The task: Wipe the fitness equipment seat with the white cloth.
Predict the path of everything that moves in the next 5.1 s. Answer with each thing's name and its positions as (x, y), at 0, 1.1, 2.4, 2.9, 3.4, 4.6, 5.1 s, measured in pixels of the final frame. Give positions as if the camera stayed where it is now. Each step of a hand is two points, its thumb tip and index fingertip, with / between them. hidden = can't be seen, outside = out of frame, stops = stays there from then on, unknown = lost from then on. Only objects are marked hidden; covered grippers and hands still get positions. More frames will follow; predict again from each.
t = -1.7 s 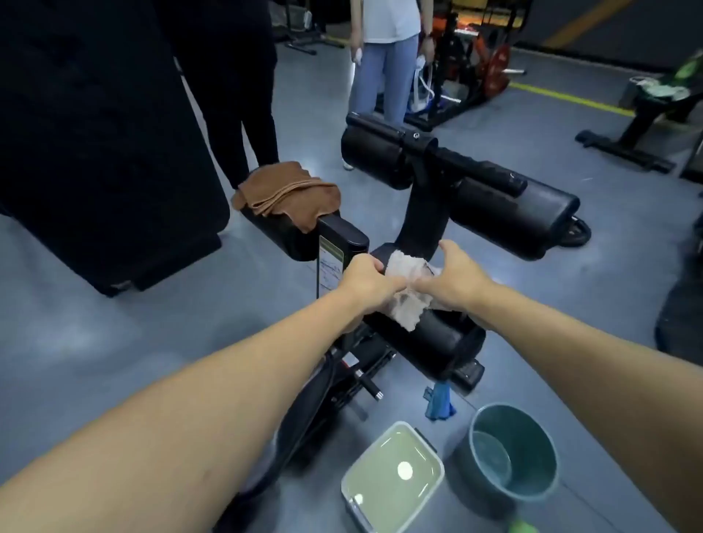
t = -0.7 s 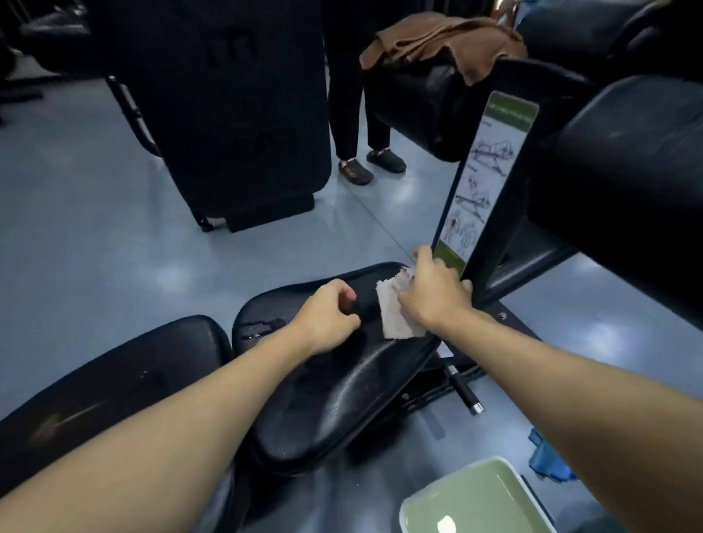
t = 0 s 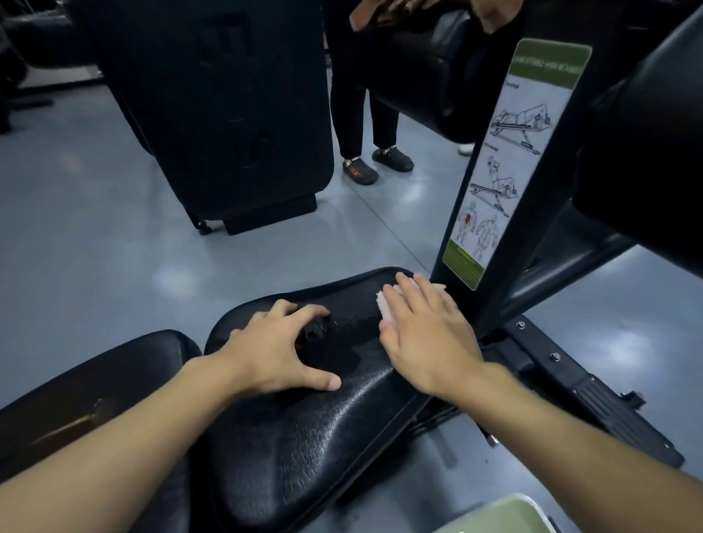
white cloth: (404, 301) (399, 312) (382, 300) (369, 281) (400, 349) (362, 327) (371, 347)
left hand: (344, 387)/(329, 310) (323, 411)/(313, 324) (324, 409)/(314, 325) (324, 409)/(313, 325) (326, 408)/(313, 327) (286, 435)/(282, 336) (284, 436)/(281, 337)
right hand: (386, 319)/(385, 284) (379, 342)/(369, 304) (359, 328)/(347, 296) (331, 304)/(331, 281) (384, 396)/(378, 358) (329, 370)/(323, 330) (345, 396)/(339, 362)

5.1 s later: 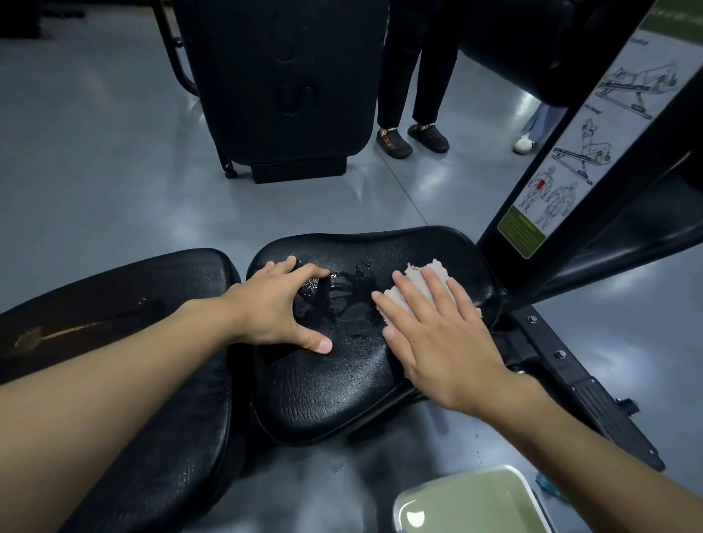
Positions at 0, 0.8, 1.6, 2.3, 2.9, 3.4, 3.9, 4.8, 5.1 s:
white cloth: (420, 292) (383, 249) (379, 253) (373, 280) (365, 280) (342, 237) (365, 313) (320, 238) (332, 255)
left hand: (333, 353)/(328, 270) (331, 352)/(328, 271) (312, 363)/(310, 279) (315, 365)/(309, 285) (292, 371)/(289, 283) (292, 368)/(288, 285) (293, 369)/(286, 285) (277, 379)/(269, 283) (279, 379)/(266, 284)
right hand: (390, 331)/(382, 303) (349, 273)/(344, 249) (345, 274)/(342, 248) (336, 320)/(334, 286) (331, 314)/(323, 282) (302, 250)/(305, 235) (331, 368)/(335, 330) (286, 250)/(288, 232) (290, 290)/(289, 261)

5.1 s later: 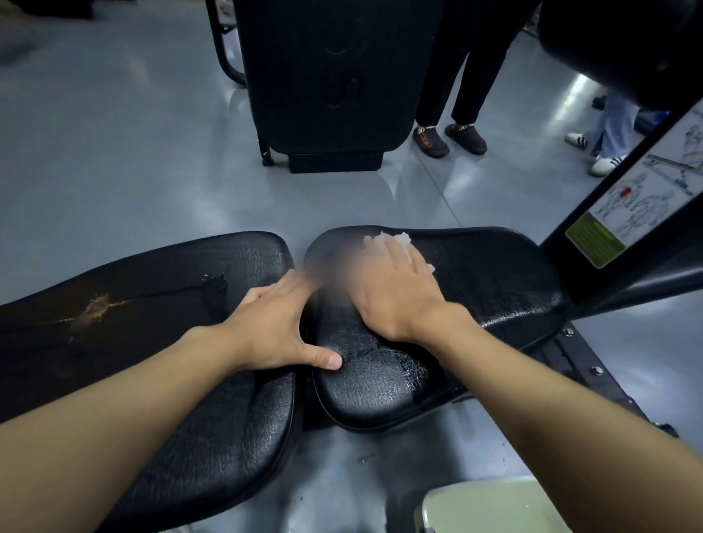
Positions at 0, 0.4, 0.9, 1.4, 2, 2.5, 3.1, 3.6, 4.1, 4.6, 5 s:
white cloth: (395, 248) (411, 333) (380, 254) (382, 286) (386, 331) (352, 234) (340, 265) (366, 346) (341, 264) (387, 245) (421, 232)
left hand: (344, 365)/(328, 272) (343, 365)/(325, 273) (327, 369)/(314, 272) (329, 370)/(315, 272) (330, 372)/(307, 276) (322, 371)/(307, 275) (324, 371)/(308, 271) (313, 360)/(305, 284) (312, 357)/(305, 279) (333, 360)/(312, 267) (334, 360)/(312, 268)
right hand: (353, 279)/(349, 251) (382, 387)/(375, 344) (345, 275)/(342, 248) (328, 260)/(329, 235) (357, 384)/(349, 346) (321, 249)/(318, 233) (305, 294)/(302, 266) (338, 411)/(331, 365) (311, 289)/(305, 263) (313, 245)/(310, 229) (408, 231)/(408, 217)

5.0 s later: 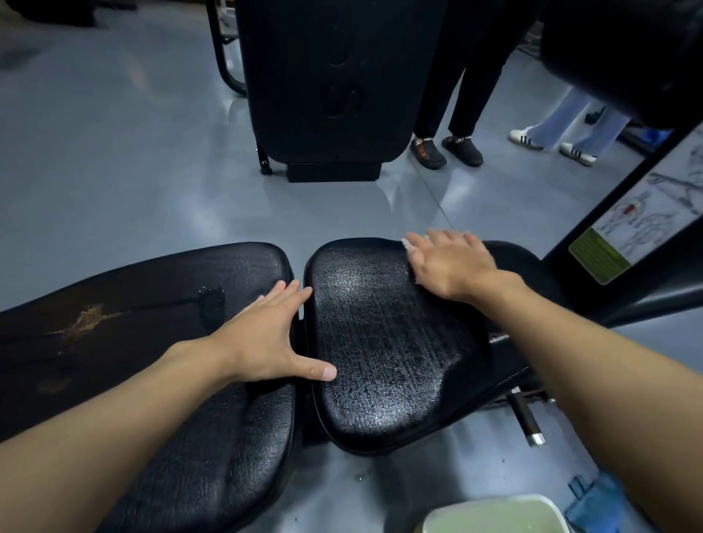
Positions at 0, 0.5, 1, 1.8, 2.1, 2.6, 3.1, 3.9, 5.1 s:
white cloth: (423, 245) (383, 263) (338, 283) (519, 264) (429, 286) (385, 309) (511, 291) (376, 364) (473, 252)
left hand: (336, 377)/(313, 281) (336, 378)/(313, 282) (330, 390)/(307, 286) (350, 403)/(330, 292) (326, 423)/(317, 307) (330, 424)/(312, 311) (334, 424)/(321, 310) (332, 368)/(327, 302) (356, 381)/(349, 291)
right hand: (411, 244)/(409, 230) (466, 246)/(473, 237) (303, 310)/(301, 280) (477, 278)/(478, 246) (387, 305)/(391, 264) (363, 334)/(354, 297) (484, 304)/(486, 270) (348, 411)/(353, 358) (461, 239)/(475, 238)

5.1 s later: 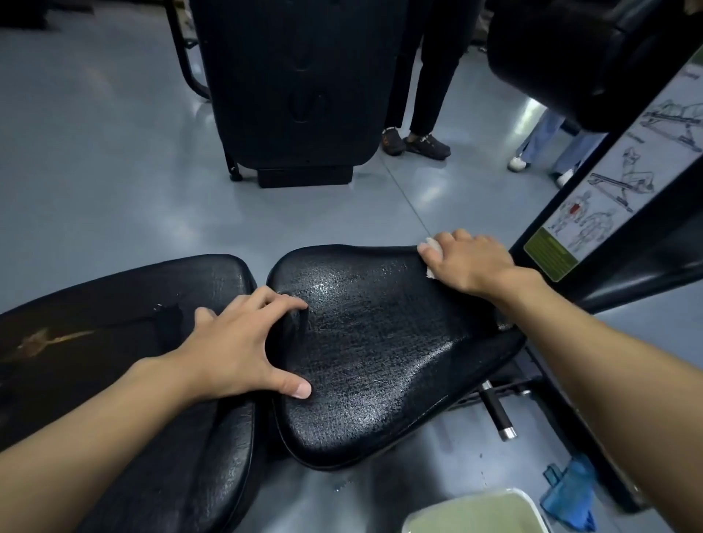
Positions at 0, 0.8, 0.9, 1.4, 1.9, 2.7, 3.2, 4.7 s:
white cloth: (435, 255) (284, 266) (281, 290) (326, 391) (466, 333) (305, 263) (205, 296) (148, 522)
left hand: (315, 395)/(310, 301) (255, 363)/(246, 299) (231, 357)/(235, 299) (291, 371)/(296, 318) (373, 395)/(351, 311) (246, 313)/(243, 281) (150, 384)/(171, 294) (119, 393)/(170, 309)
right hand: (422, 243)/(437, 240) (253, 293)/(262, 272) (249, 323)/(256, 291) (302, 457)/(306, 389) (445, 354)/(448, 309) (309, 240)/(297, 259) (182, 310)/(208, 279) outside/(179, 451)

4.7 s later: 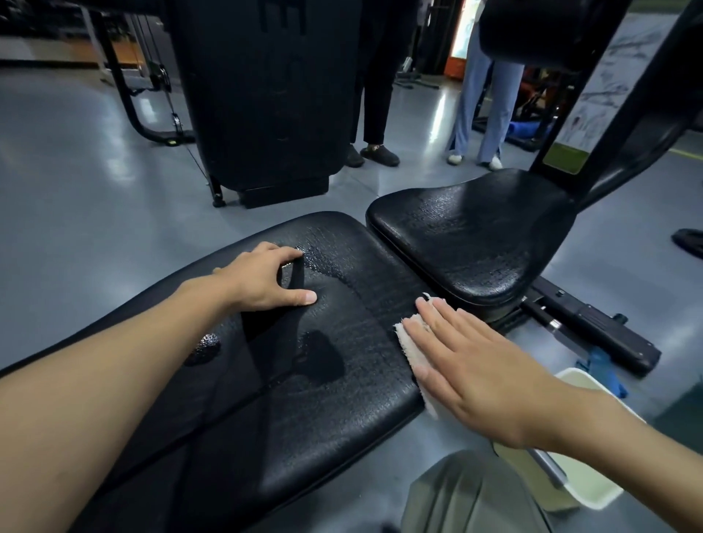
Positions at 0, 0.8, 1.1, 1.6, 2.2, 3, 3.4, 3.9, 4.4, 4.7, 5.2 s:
white cloth: (417, 346) (316, 223) (329, 239) (357, 275) (335, 246) (363, 319) (309, 261) (283, 246) (325, 295) (326, 301) (350, 304)
left hand: (323, 295)/(303, 253) (305, 300)/(290, 250) (304, 301)/(289, 251) (306, 301)/(289, 252) (305, 314)/(285, 263) (296, 303)/(280, 264) (272, 312)/(261, 262) (271, 316)/(260, 262) (277, 318)/(263, 266) (273, 317)/(261, 267) (301, 309)/(289, 276)
right hand: (418, 363)/(402, 312) (306, 230)/(310, 211) (295, 225)/(291, 209) (334, 304)/(329, 275) (350, 230)/(340, 226) (357, 351)/(344, 308) (302, 268)/(296, 241) (268, 222)/(270, 218) (325, 301)/(314, 276) (316, 289)/(307, 273) (314, 261)/(321, 270)

